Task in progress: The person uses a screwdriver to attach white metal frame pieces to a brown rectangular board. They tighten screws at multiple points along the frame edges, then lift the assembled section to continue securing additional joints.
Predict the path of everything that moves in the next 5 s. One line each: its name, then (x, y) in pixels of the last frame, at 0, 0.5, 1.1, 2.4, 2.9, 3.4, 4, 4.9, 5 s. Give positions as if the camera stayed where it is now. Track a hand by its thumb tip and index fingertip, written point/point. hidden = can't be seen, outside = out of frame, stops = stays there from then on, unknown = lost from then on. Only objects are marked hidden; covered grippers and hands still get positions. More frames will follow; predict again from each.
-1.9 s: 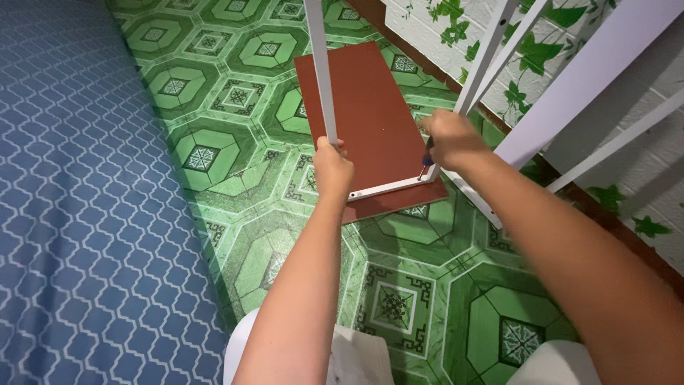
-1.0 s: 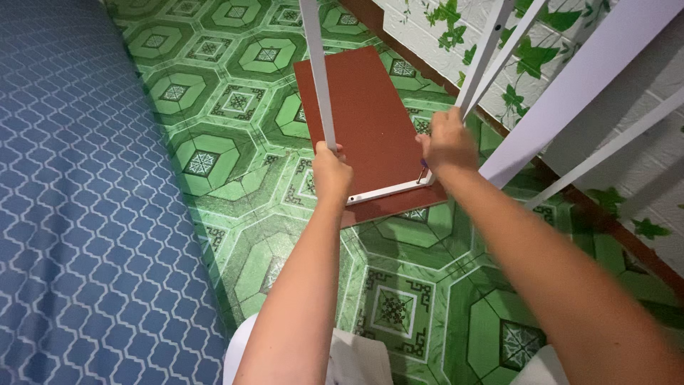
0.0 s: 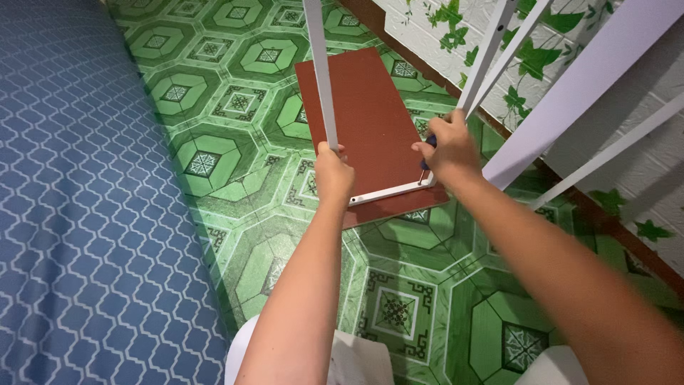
blue and black screwdriver: (427, 155) (429, 153) (424, 159) (427, 159) (430, 152) (435, 157) (443, 161) (436, 155) (434, 157)
right hand: (414, 149)/(433, 137) (431, 149)/(432, 129) (425, 150)/(418, 138) (422, 146)/(430, 138) (436, 143)/(431, 132) (436, 145)/(449, 129) (443, 159)/(452, 146) (442, 149)/(436, 132) (428, 151)/(439, 140)

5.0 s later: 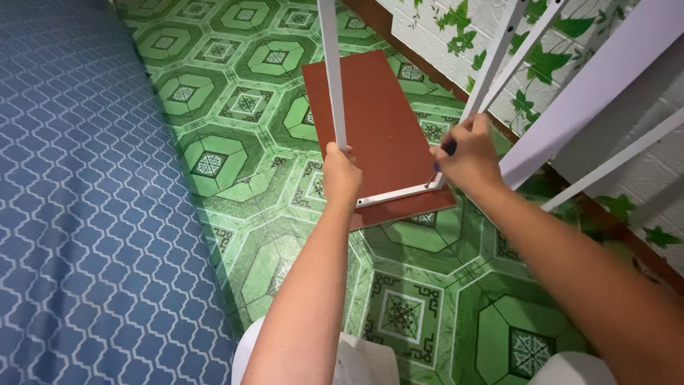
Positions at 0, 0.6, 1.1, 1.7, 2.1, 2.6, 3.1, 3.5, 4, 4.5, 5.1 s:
right hand: (436, 154)/(447, 143) (455, 153)/(448, 135) (437, 155)/(445, 135) (435, 163)/(441, 152) (439, 155)/(430, 134) (449, 154)/(439, 135) (450, 163)/(437, 154) (440, 151)/(447, 135) (442, 156)/(438, 138) (441, 154)/(446, 133) (453, 156)/(455, 132)

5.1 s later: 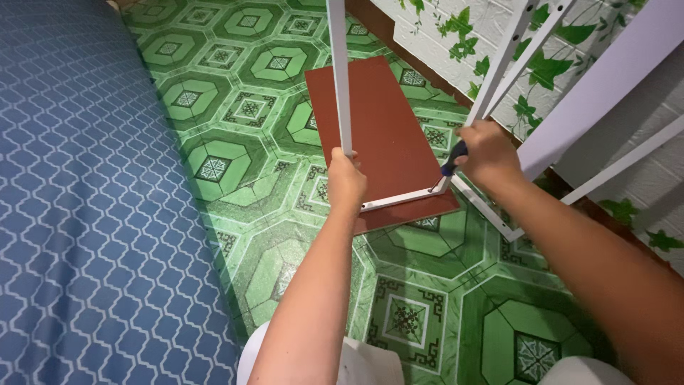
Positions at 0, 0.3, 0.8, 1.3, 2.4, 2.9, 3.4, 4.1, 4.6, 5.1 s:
blue and black screwdriver: (451, 164) (451, 165) (438, 172) (454, 164) (458, 170) (451, 167) (427, 171) (445, 162) (448, 170) (457, 165)
right hand: (456, 161)/(458, 137) (461, 154)/(466, 145) (429, 165)/(438, 156) (450, 161)/(471, 145) (460, 170)/(473, 157) (443, 160)/(472, 152) (430, 176)/(419, 168) (443, 154)/(458, 139) (463, 171)/(447, 159) (458, 163)/(466, 146)

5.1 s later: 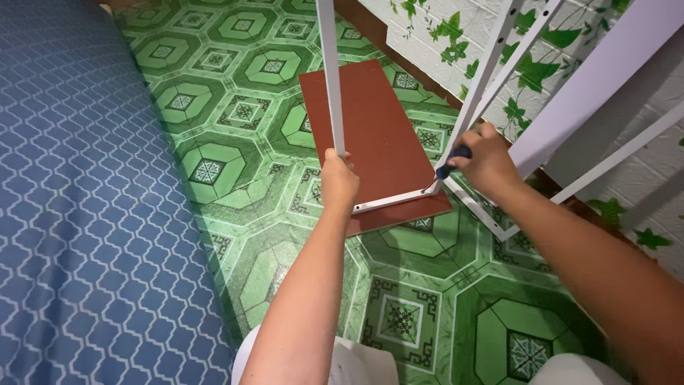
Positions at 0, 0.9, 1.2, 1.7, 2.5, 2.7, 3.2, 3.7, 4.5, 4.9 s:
blue and black screwdriver: (449, 166) (448, 169) (437, 169) (437, 163) (442, 165) (433, 164) (442, 169) (444, 167) (434, 164) (447, 163)
right hand: (449, 164)/(457, 147) (454, 163)/(461, 150) (436, 158)/(440, 146) (438, 165)/(441, 142) (439, 162)/(449, 140) (431, 164)/(434, 140) (455, 162)/(441, 157) (462, 165)/(445, 154) (439, 164)/(437, 141) (440, 154)/(469, 126)

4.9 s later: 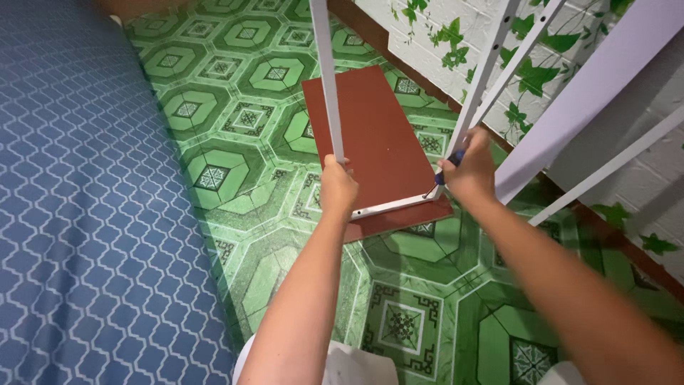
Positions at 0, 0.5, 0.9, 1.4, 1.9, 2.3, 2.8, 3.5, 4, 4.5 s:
blue and black screwdriver: (447, 170) (440, 179) (436, 175) (431, 169) (426, 163) (428, 178) (430, 195) (430, 194) stops
white metal frame: (393, 204) (396, 205) (387, 208) (387, 206) (374, 211) (427, 200) (427, 200) (428, 199) (421, 202) (420, 203)
left hand: (345, 175)/(341, 163) (354, 175)/(317, 155) (460, 187)/(436, 144) (454, 176)/(438, 136) (435, 171)/(430, 136) (435, 160)/(433, 142) (443, 165)/(437, 148) (451, 159)/(437, 147) (440, 170)/(433, 154) (439, 166)/(432, 151)
right hand: (439, 161)/(468, 133) (444, 146)/(460, 131) (443, 145)/(458, 133) (444, 146)/(462, 135) (457, 113)/(469, 108) (456, 112)/(469, 105) (454, 112)/(470, 102) stops

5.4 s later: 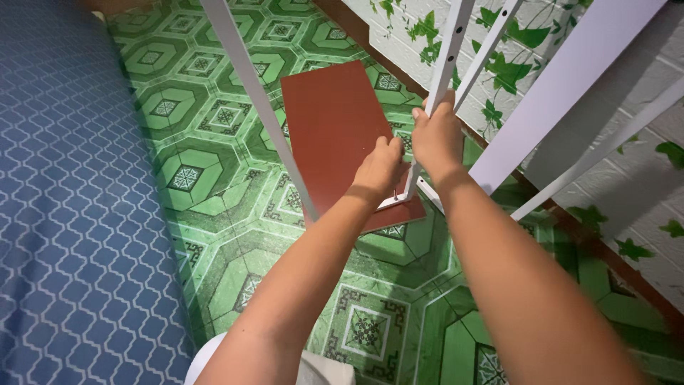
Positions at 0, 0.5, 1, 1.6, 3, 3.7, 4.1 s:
blue and black screwdriver: (395, 192) (396, 190) (393, 183) (392, 175) (401, 162) (401, 164) (396, 189)
left hand: (405, 166)/(397, 153) (402, 166)/(409, 152) (407, 161)/(396, 149) (401, 156)/(393, 152) (404, 170)/(405, 148) (403, 168)/(416, 140) (402, 158)/(406, 143)

